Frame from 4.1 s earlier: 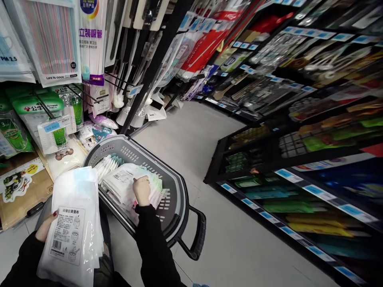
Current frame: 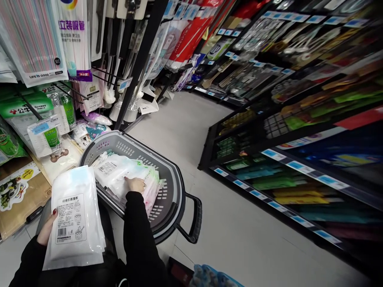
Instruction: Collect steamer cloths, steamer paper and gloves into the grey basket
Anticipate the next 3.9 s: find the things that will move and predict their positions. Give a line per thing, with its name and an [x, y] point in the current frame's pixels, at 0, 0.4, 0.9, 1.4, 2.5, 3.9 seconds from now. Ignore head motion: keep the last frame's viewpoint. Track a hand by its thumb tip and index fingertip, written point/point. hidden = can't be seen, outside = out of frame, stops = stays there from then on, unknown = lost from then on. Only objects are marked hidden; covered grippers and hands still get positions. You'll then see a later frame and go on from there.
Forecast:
stack of white steamer cloth packs: [74, 218] [76, 217] [76, 218] [74, 214] [73, 215] [61, 219]
white steamer cloth pack with teal label: [133, 177] [116, 166] [105, 156] [102, 147] hidden [150, 229]
pile of small white packets: [108, 170] [107, 169] [101, 160] [97, 157] [103, 161] [103, 161]
left hand: [59, 208]/[66, 203] [61, 208]/[67, 202] [60, 208]/[66, 202] [58, 206]/[65, 202] [58, 205]/[65, 201] [50, 219]/[50, 207]
right hand: [127, 178]/[142, 181] [117, 170]/[127, 166] [105, 162]/[111, 157] [97, 149]/[105, 147] unknown

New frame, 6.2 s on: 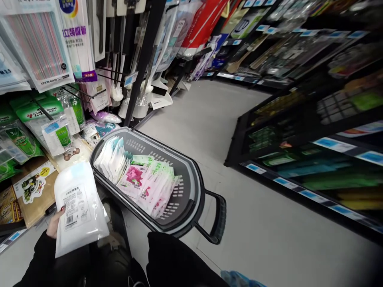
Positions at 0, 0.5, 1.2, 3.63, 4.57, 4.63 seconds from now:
stack of white steamer cloth packs: [78, 207] [96, 194] [67, 174] [80, 210] [75, 207] [73, 206]
white steamer cloth pack with teal label: hidden hidden [109, 200] [112, 158] [185, 198] [197, 205]
left hand: [68, 206]/[70, 203] [79, 193]/[79, 179] [76, 192]/[78, 187] [63, 206]/[63, 199] [64, 205]/[62, 197] [63, 206]/[60, 198]

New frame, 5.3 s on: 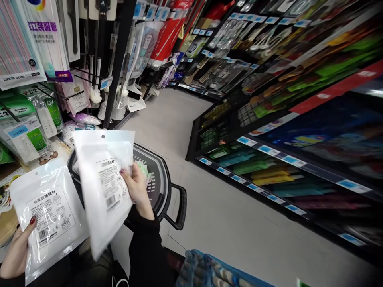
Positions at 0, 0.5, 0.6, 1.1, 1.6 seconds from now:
white steamer cloth pack with teal label: [107, 187] [179, 205] [152, 183] [119, 167] [91, 160]
right hand: [122, 166]/[121, 168] [133, 172]/[120, 177] [129, 179]/[115, 184] [131, 163]/[130, 161] [90, 158]/[92, 158]

